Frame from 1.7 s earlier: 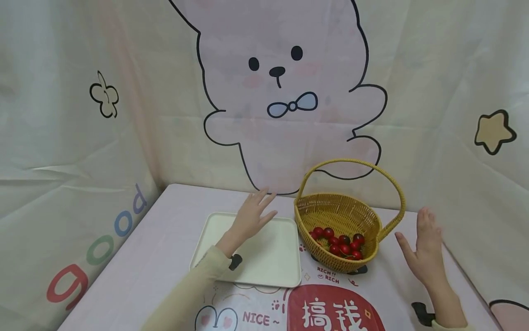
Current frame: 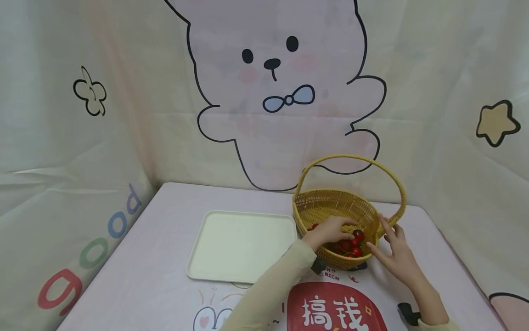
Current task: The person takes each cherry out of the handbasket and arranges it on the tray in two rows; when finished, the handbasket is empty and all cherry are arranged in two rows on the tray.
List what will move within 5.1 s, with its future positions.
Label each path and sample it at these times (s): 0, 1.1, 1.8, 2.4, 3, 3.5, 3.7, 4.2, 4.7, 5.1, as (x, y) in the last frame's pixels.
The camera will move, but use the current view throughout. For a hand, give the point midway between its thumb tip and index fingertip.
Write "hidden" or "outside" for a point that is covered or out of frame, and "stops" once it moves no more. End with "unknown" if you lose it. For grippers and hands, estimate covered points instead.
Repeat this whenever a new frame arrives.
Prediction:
dark red cherry: (358, 234) (358, 234) (356, 233) (357, 228) (357, 225) (354, 224) (348, 222) (330, 220) (310, 220) (293, 218)
left hand: (361, 233) (365, 236) (366, 240) (368, 231) (366, 226) (362, 226) (356, 225) (338, 222) (320, 222) (303, 219)

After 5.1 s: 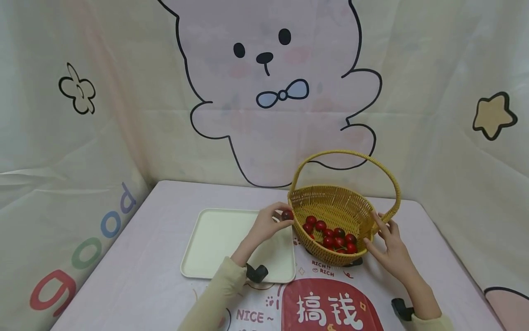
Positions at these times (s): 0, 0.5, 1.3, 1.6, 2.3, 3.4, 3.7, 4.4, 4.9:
dark red cherry: (287, 216) (276, 216) (280, 226) stops
left hand: (297, 217) (283, 217) (287, 230) (288, 231) (288, 231) (288, 224) (293, 218) (315, 212) (320, 216)

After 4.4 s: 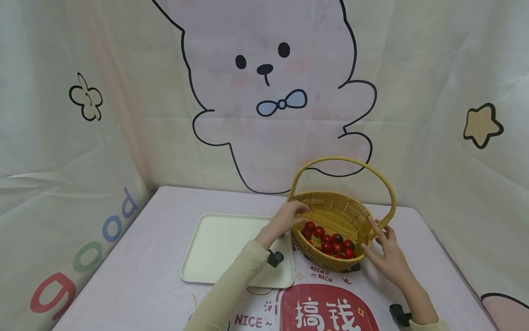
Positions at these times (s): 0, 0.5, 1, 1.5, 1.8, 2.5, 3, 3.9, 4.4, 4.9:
red cherry: (309, 226) (309, 226) (309, 226) (309, 225) (310, 222) (311, 212) (307, 210) (290, 210) (280, 214) (273, 217)
left hand: (314, 216) (319, 221) (318, 224) (317, 226) (319, 223) (319, 215) (316, 212) (299, 212) (289, 215) (280, 218)

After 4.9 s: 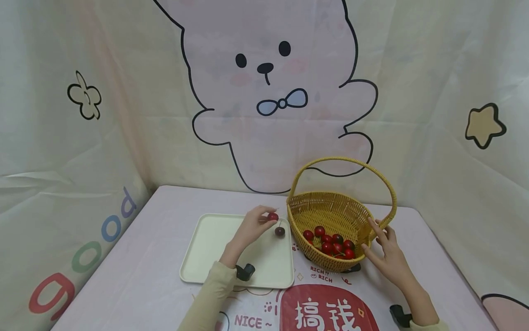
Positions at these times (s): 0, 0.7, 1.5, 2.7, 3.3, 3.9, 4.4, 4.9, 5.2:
red cherry: (273, 217) (269, 226) (268, 229) hidden (268, 229) stops
left hand: (280, 218) (276, 228) (276, 230) (302, 219) (315, 223) (319, 228) (317, 233) stops

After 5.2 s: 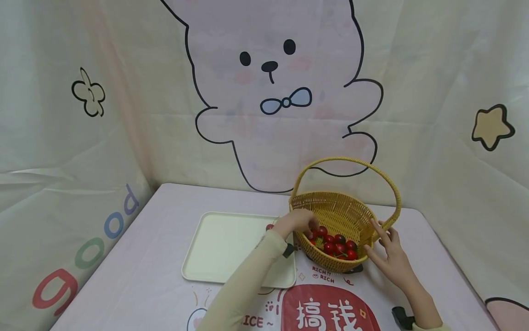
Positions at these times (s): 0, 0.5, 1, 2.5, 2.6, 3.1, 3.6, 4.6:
red cherry: (312, 234) (316, 230) (317, 224) (267, 213) (264, 215) (260, 221) (260, 226) hidden
left hand: (320, 235) (324, 231) (325, 227) (273, 215) (270, 217) (266, 224) (266, 227) (277, 220)

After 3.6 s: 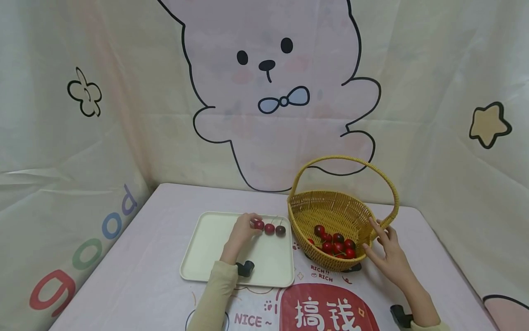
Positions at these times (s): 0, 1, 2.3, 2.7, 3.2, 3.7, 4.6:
red cherry: (319, 231) (319, 231) (319, 231) (319, 231) (320, 229) (320, 224) (315, 220)
left hand: (265, 227) (275, 220) (324, 228) (327, 230) (326, 232) (327, 229) (325, 224)

